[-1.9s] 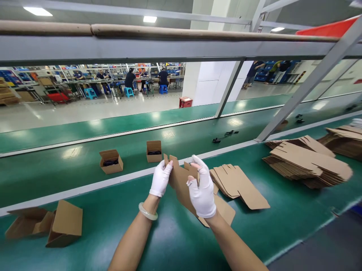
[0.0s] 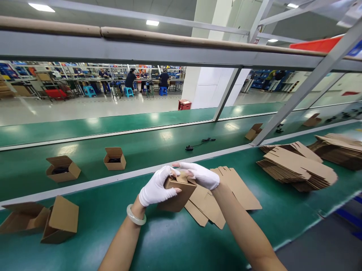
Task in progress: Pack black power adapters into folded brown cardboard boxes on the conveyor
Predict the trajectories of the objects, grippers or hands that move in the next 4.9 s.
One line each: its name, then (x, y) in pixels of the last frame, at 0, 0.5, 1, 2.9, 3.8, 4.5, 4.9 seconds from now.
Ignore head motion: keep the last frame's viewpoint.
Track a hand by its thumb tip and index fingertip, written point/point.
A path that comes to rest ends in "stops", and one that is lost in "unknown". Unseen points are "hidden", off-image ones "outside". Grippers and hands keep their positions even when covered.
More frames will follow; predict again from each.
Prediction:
brown folding cardboard box: (176, 193) (165, 177) (173, 172) (207, 176) (186, 169) (185, 191) (184, 212)
black power adapter with cord: (197, 145) (197, 145) (197, 145) (182, 186) (191, 167) (176, 174) (160, 182)
left hand: (181, 189)/(175, 178) (160, 162)/(159, 162) unknown
right hand: (184, 174)/(173, 167) (182, 166)/(175, 169) (171, 179)/(170, 177) (189, 180)/(184, 166) (198, 162)/(192, 162) (187, 148)/(178, 146) (186, 174)/(174, 177)

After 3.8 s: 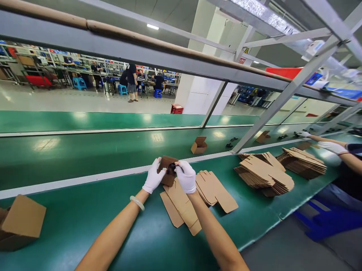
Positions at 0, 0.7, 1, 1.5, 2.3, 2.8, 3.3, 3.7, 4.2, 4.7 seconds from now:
brown folding cardboard box: (167, 170) (161, 190) (155, 210) (155, 210) (144, 188) (130, 192) (127, 188) (114, 176) (91, 157) outside
black power adapter with cord: (172, 168) (144, 180) (103, 206) (125, 227) (157, 228) (126, 194) (115, 183) (111, 178) (93, 157) outside
left hand: (165, 167)/(161, 157) (149, 175)/(165, 179) (123, 167)/(126, 160) (147, 184)/(147, 171) (140, 175)/(144, 170) (133, 181)/(138, 178) (133, 183)/(140, 179) (114, 170)/(116, 169) (89, 152)/(83, 148) (119, 161)/(120, 156)
right hand: (179, 163)/(174, 163) (166, 148)/(158, 146) (161, 173)/(151, 176) (154, 188)/(151, 178) (164, 180)/(163, 182) (140, 193)/(138, 193) (137, 195)/(137, 192) (160, 176)/(158, 178) (174, 174)/(179, 175) (167, 194)/(168, 188)

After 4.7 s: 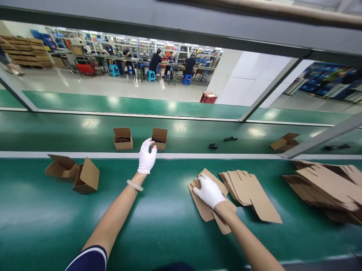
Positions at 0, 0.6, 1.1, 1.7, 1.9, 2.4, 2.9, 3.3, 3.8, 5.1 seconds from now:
brown folding cardboard box: (212, 199) (184, 180) (180, 185) (178, 193) (165, 169) (178, 177) (174, 193) (171, 196) (175, 164) (174, 165)
black power adapter with cord: (220, 143) (220, 143) (220, 143) (220, 143) (220, 143) (220, 143) (220, 143) (220, 143) (220, 143) (138, 149)
left hand: (154, 146)/(155, 142) (171, 158)/(173, 158) (184, 182)/(178, 157) (180, 184)/(182, 168) (164, 166)/(160, 161) (175, 183)/(173, 173) (177, 190)/(177, 177) (177, 191)/(175, 180) (162, 151)/(166, 153) (126, 125)/(138, 126)
right hand: (196, 186)/(197, 181) (192, 174)/(186, 163) (195, 164)/(196, 151) (175, 169)/(180, 177) (185, 172)/(183, 161) unknown

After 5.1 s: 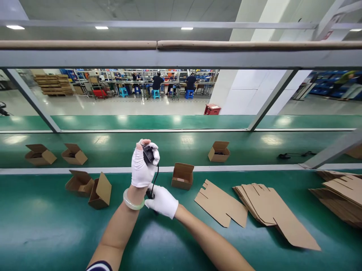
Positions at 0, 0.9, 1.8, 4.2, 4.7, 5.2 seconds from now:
brown folding cardboard box: (183, 176) (183, 176) (185, 177) (115, 154) stops
brown folding cardboard box: (221, 204) (221, 204) (221, 204) (185, 173) (187, 184) (189, 193)
black power adapter with cord: (150, 162) (188, 166) (185, 179) (124, 156) stops
left hand: (139, 141)/(149, 142) (171, 162)/(166, 149) (178, 177)/(180, 168) (178, 162)/(182, 168) unknown
right hand: (145, 203)/(141, 192) (186, 165)/(186, 163) (184, 180)/(184, 183) unknown

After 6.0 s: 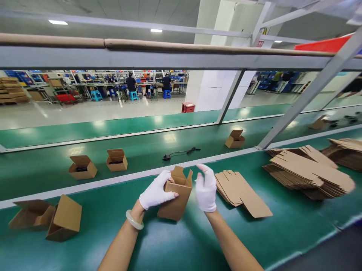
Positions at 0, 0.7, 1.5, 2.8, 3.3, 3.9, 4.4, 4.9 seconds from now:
brown folding cardboard box: (176, 194) (177, 206) (174, 174) (190, 178) (190, 178) (187, 180) (191, 180) (191, 180)
black power adapter with cord: (177, 155) (177, 155) (177, 155) (127, 160) (158, 165) (188, 174) hidden hidden
right hand: (193, 173)/(191, 167) (180, 190)/(174, 185) (166, 185)/(159, 180) (145, 173)/(144, 171) (160, 163)/(158, 159) (193, 175)/(191, 172) (193, 184)/(190, 185) (181, 188)/(185, 188)

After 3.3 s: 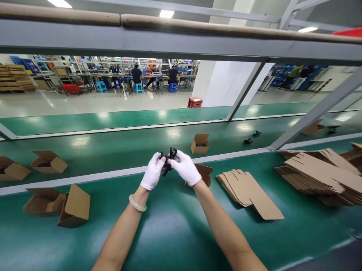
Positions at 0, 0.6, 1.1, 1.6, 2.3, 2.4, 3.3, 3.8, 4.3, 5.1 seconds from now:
brown folding cardboard box: (204, 175) (197, 177) (204, 177) (211, 176) (210, 141) (143, 149) stops
brown folding cardboard box: (256, 193) (256, 193) (256, 193) (256, 193) (252, 194) (253, 194) (186, 185) (191, 188) (195, 186) (180, 163)
black power adapter with cord: (168, 161) (206, 171) hidden hidden (211, 142) (144, 151) stops
left hand: (164, 156)/(165, 153) (192, 177)/(193, 165) (193, 177)/(192, 167) (192, 175)/(191, 169) (188, 143)/(183, 141) (191, 147)/(184, 143) (179, 153)/(183, 156) (198, 182)/(196, 171) (200, 187)/(195, 177) (166, 150)/(168, 153)
right hand: (170, 158)/(167, 154) (202, 173)/(200, 170) (201, 182)/(198, 182) (190, 185)/(192, 184) (249, 171)/(249, 173) (250, 167)/(251, 169) (190, 173)/(193, 173) (193, 173)/(196, 178) (201, 173)/(191, 165) (198, 169)/(192, 168)

